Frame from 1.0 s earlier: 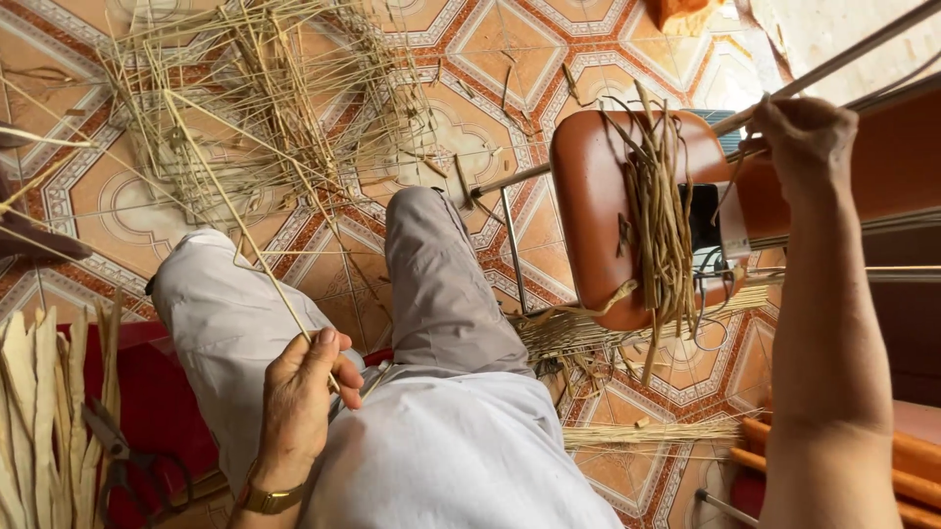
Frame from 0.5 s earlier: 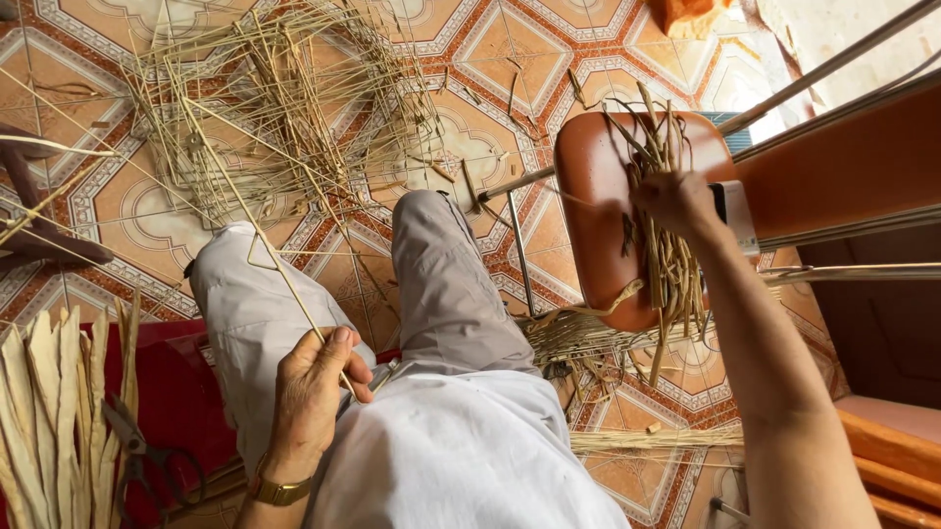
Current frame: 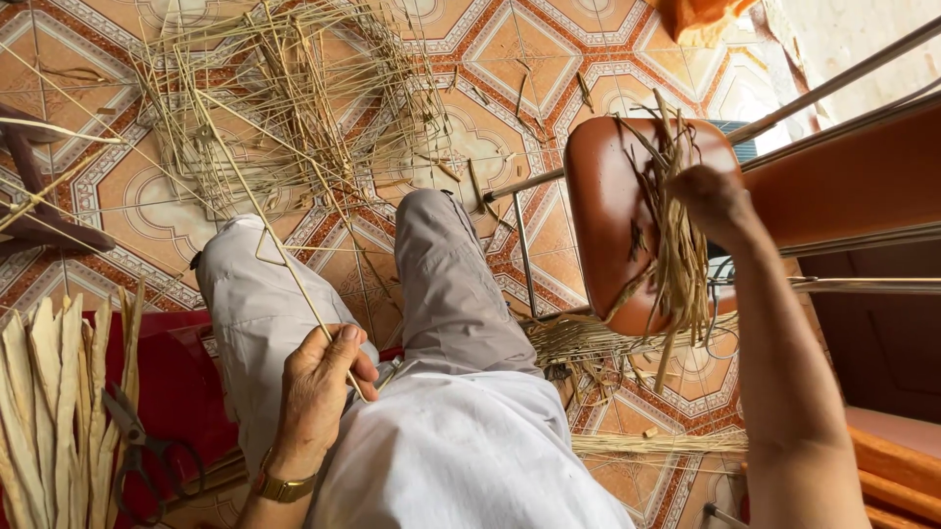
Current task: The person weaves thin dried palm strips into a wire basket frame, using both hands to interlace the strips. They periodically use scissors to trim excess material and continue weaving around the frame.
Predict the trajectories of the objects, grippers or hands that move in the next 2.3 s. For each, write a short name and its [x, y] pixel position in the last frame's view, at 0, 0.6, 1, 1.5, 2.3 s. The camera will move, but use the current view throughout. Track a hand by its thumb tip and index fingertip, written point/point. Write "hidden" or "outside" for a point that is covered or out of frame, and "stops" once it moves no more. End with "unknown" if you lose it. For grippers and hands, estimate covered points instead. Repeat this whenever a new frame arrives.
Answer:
thin bamboo stick: [275, 244] [285, 271] stops
flat dried palm strip: [669, 206] [645, 216] [426, 318] [398, 333] [142, 351]
left hand: [349, 330]/[365, 338] [321, 318]/[298, 297] [397, 276]/[394, 255] [313, 253]/[338, 263] outside
right hand: [671, 188]/[668, 194] [654, 181]/[648, 177] [411, 287]/[402, 285] [365, 297]/[353, 308] [462, 305]/[444, 351]

